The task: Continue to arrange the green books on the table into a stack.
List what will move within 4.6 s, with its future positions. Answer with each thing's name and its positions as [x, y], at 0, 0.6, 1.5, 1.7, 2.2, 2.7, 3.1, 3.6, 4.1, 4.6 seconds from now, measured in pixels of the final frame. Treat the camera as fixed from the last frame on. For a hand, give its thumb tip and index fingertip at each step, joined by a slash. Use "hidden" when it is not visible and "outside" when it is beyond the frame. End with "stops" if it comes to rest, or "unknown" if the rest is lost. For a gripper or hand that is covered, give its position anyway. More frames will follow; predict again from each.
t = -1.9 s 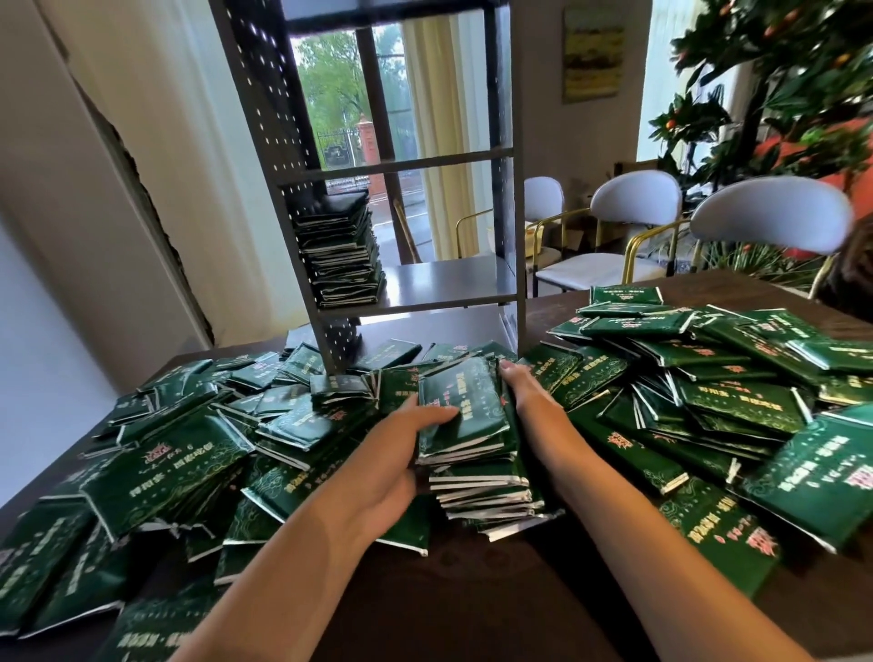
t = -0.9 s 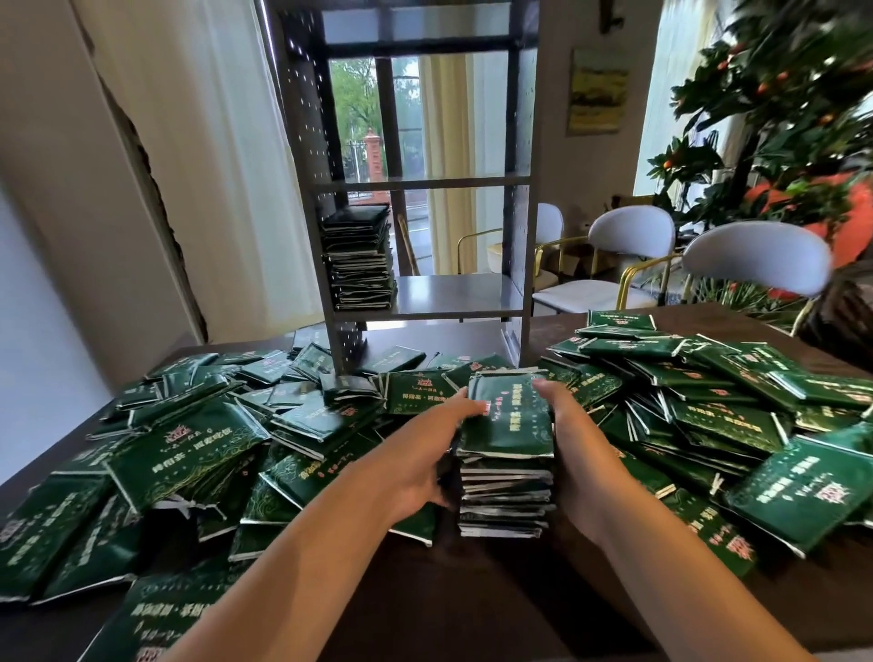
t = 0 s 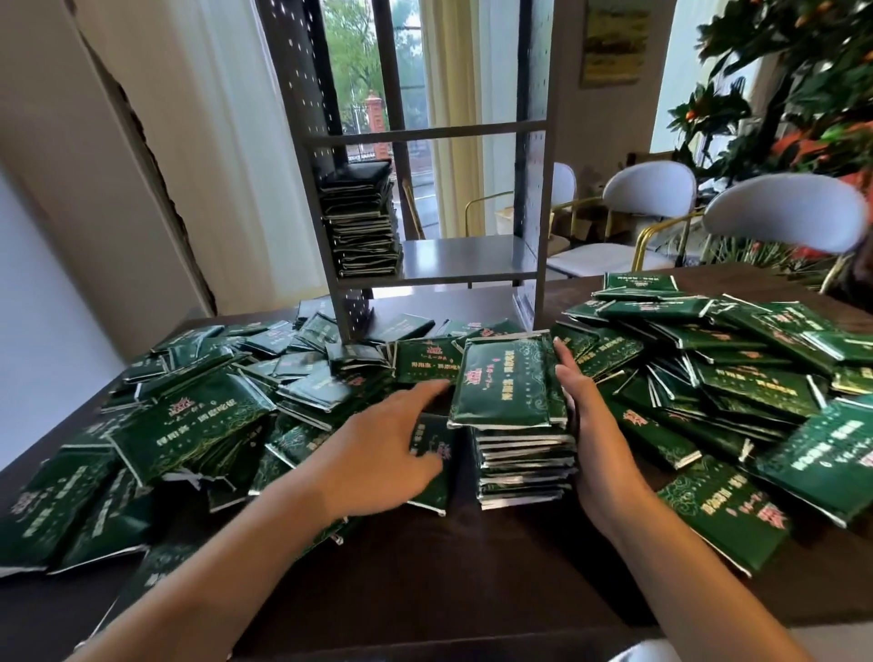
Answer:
green book: [428, 467] [430, 466] [414, 328] [448, 308] [470, 315] [497, 371] [477, 342] [480, 391] [531, 372] [535, 394]
left hand: [449, 457]/[463, 380] [460, 453]/[465, 357] [386, 330]/[401, 316] [389, 318]/[424, 290] [449, 323]/[441, 288] [476, 332]/[472, 318] [426, 322]/[428, 320] [418, 414]/[453, 364] [485, 397]/[520, 367] [547, 445]/[540, 391]
right hand: [552, 366]/[551, 329] [559, 371]/[543, 330] [557, 389]/[539, 341] [544, 380]/[544, 340] [544, 381]/[542, 337] [561, 380]/[541, 341] [558, 387]/[542, 340] [546, 379]/[539, 343] [548, 380]/[529, 355] [559, 374]/[522, 357]

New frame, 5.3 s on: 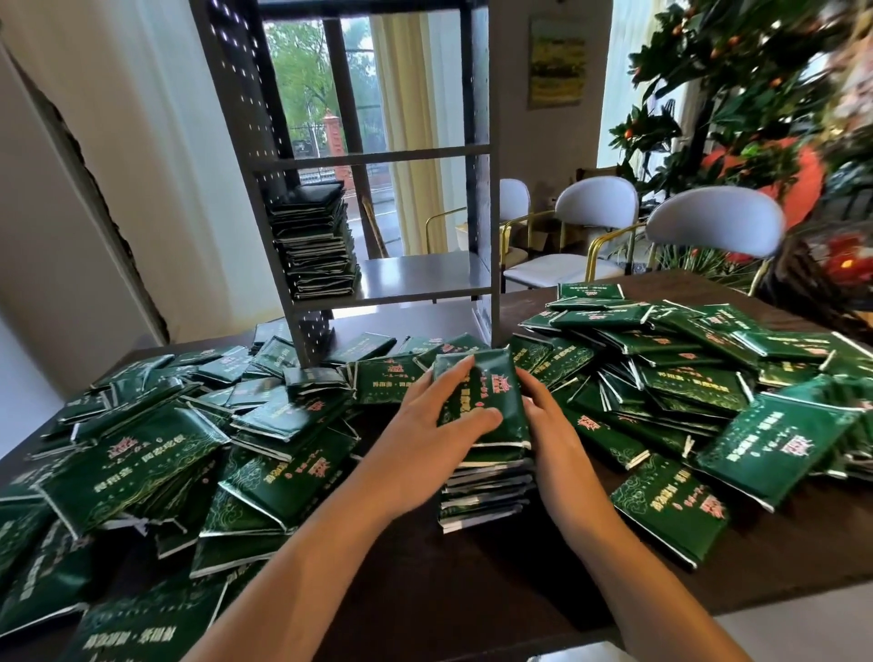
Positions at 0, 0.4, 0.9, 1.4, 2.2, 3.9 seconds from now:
green book: [671, 508] [661, 505] [605, 436] [479, 365] [477, 386] [477, 386]
left hand: [506, 406]/[485, 342] [508, 406]/[484, 345] [504, 403]/[458, 339] [489, 401]/[453, 350] [442, 374]/[418, 359] [410, 405]/[386, 408]
right hand: [514, 387]/[498, 359] [607, 507]/[616, 450] [617, 456]/[588, 411] [512, 393]/[467, 375] [529, 342]/[526, 326] [492, 409]/[510, 400]

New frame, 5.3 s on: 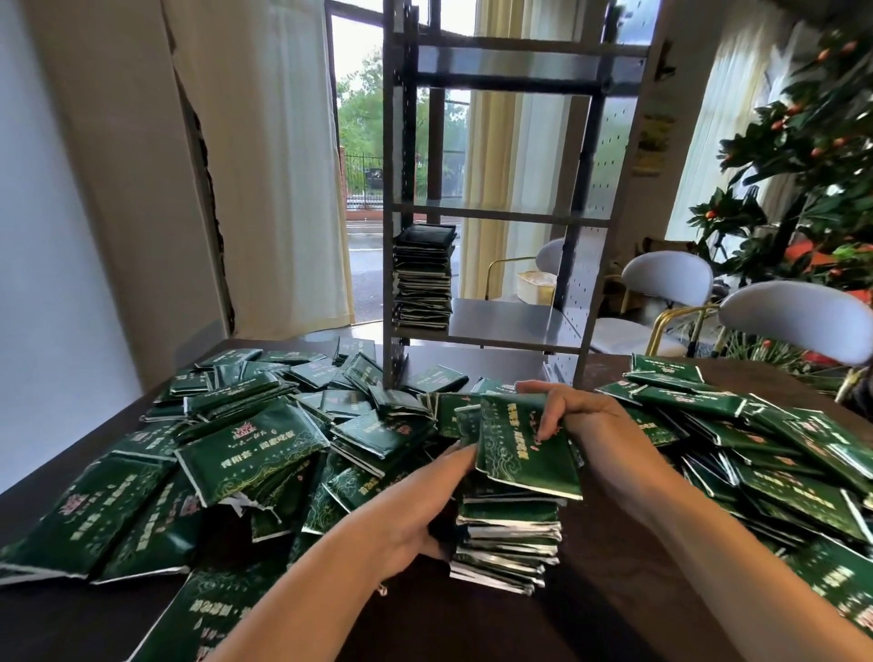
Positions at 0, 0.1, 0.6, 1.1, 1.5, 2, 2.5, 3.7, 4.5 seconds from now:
green book: [527, 444] [530, 446] [507, 446] [507, 446] [507, 446] [507, 446] [507, 446] hidden hidden
green book: hidden hidden [568, 435] [583, 444] [569, 497] [615, 548] [585, 393] [538, 441] [538, 441]
green book: hidden hidden hidden hidden hidden hidden hidden [608, 433] [592, 406]
left hand: [496, 440]/[502, 458] [479, 411]/[493, 431] [500, 434]/[472, 409] [485, 460]/[459, 424] [487, 453]/[474, 430] [481, 433]/[440, 398] [477, 436]/[441, 392] [520, 430]/[541, 454] [461, 438]/[466, 442]
right hand: [563, 433]/[548, 445] [564, 429]/[550, 444] [553, 464]/[564, 413] [548, 456]/[556, 455] [566, 525]/[530, 472] [594, 474]/[591, 473] [585, 343]/[581, 336] [601, 426]/[589, 412] [607, 424]/[609, 417]

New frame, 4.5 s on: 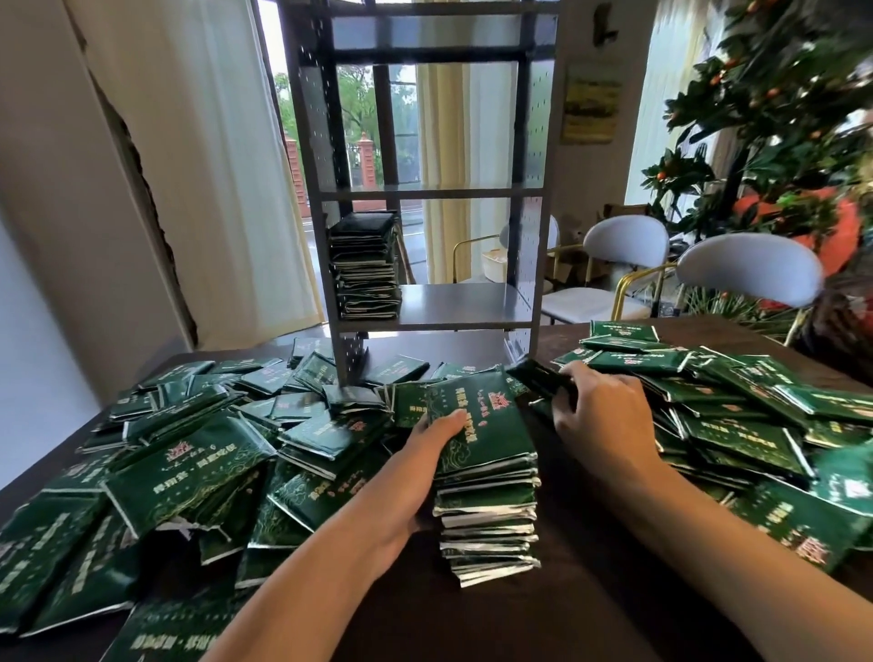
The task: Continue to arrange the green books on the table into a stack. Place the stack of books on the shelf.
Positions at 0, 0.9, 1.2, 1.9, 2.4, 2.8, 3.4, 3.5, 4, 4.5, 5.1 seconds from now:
stack of green books: [484, 478] [484, 478] [484, 478] [493, 478] [476, 475] [476, 473] [472, 297] [466, 279] [454, 261] [449, 263] [442, 266]
green book: [543, 378] [526, 390] [502, 375] [489, 406] [461, 408] [463, 408] [463, 242] [461, 225] [450, 214] [443, 222] [432, 226]
left hand: [417, 427]/[425, 430] [468, 395]/[455, 398] [477, 393]/[455, 400] [473, 406]/[494, 422] [468, 413]/[484, 450] [460, 405]/[476, 451] [443, 244]/[486, 282] [438, 233]/[481, 268] [434, 214]/[464, 252] [425, 214]/[456, 247] [411, 276]/[420, 306]
right hand: [559, 394]/[560, 387] [534, 403]/[534, 358] [511, 367]/[522, 343] [468, 367]/[489, 367] [471, 401]/[467, 449] [482, 405]/[467, 453] [482, 242]/[457, 298] [481, 231]/[458, 284] [455, 211]/[436, 264] [456, 221]/[430, 255] [445, 212]/[440, 253]

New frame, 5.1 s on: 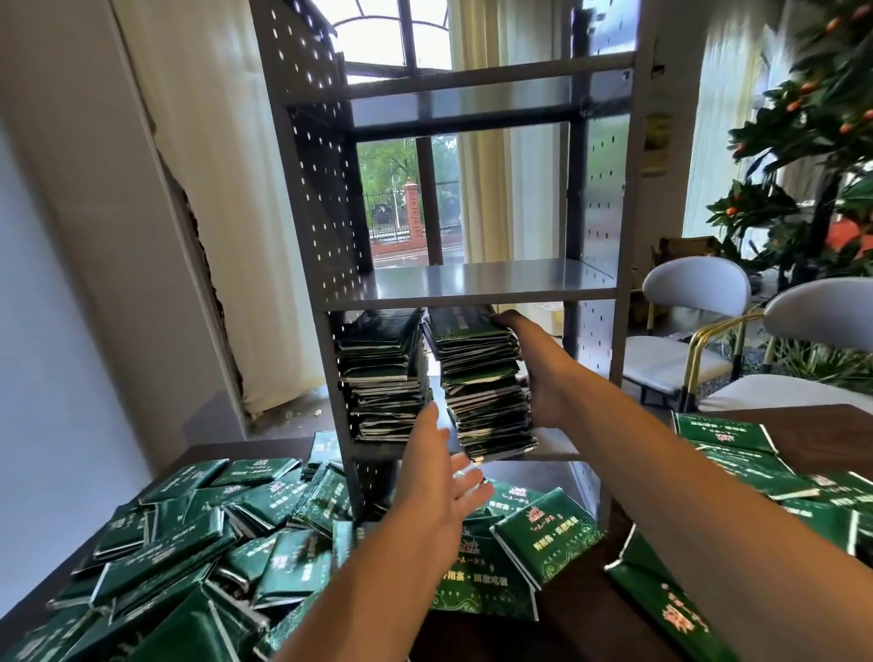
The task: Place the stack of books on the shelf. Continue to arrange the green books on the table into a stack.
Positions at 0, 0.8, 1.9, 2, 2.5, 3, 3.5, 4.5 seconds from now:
stack of green books: [480, 382] [472, 379] [452, 379] stops
left hand: [438, 402]/[453, 429] [447, 421]/[449, 427] [427, 433]/[428, 430] [434, 438]/[436, 434] [428, 443]/[434, 439] [417, 450]/[429, 446] outside/[349, 653] outside
right hand: [483, 314]/[478, 353] [492, 320]/[479, 350] [464, 311]/[466, 333] [461, 311]/[461, 336] [489, 292]/[492, 312] [508, 377]/[496, 371] outside outside/[538, 616]

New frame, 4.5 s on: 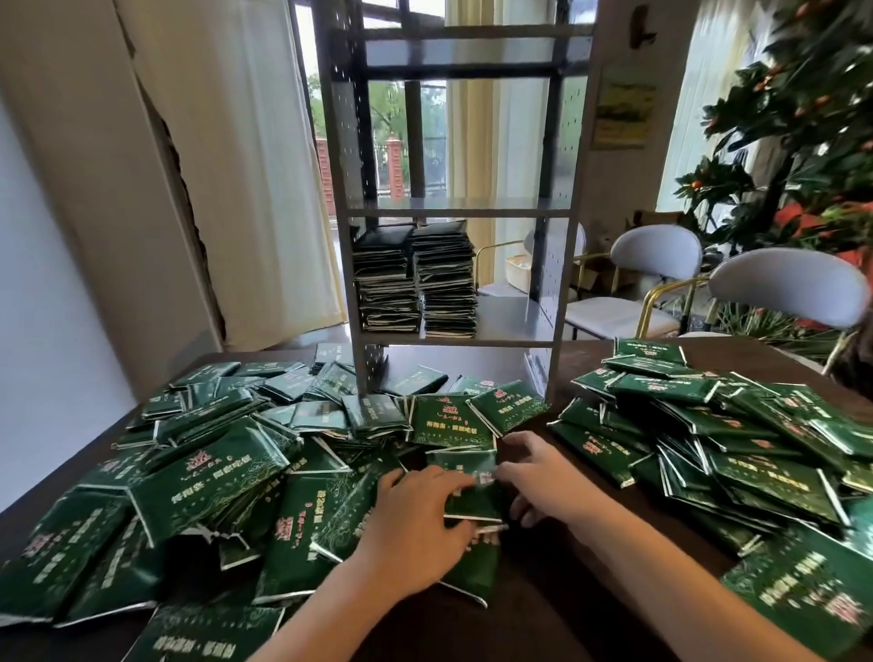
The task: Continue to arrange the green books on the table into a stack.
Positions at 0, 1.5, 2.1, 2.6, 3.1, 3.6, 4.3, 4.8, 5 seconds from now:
green book: [467, 485] [511, 476] [520, 476] [499, 485] [446, 450] [427, 435] hidden hidden hidden
green book: hidden [450, 453] [449, 429] [480, 448] [435, 431] [418, 418] [440, 411] [389, 401] [392, 406]
green book: [467, 566] [467, 566] [467, 566] [467, 566] [458, 560] [491, 538] [476, 450] [430, 424] [434, 431]
green book: hidden hidden hidden hidden hidden hidden [402, 552] [423, 537] [462, 525]
left hand: [472, 510]/[479, 467] [447, 428]/[448, 431] [433, 422]/[437, 407] [480, 457]/[464, 414] [440, 438]/[443, 414] [424, 430]/[424, 401] [462, 436]/[457, 409] [409, 411]/[399, 389] [418, 408]/[392, 386]
right hand: [490, 468]/[497, 440] [527, 464]/[519, 447] [535, 459]/[531, 443] [513, 452]/[508, 432] [456, 558]/[473, 488] [513, 508]/[496, 464] [523, 457]/[510, 447] [461, 517]/[436, 499] [472, 500]/[506, 482]

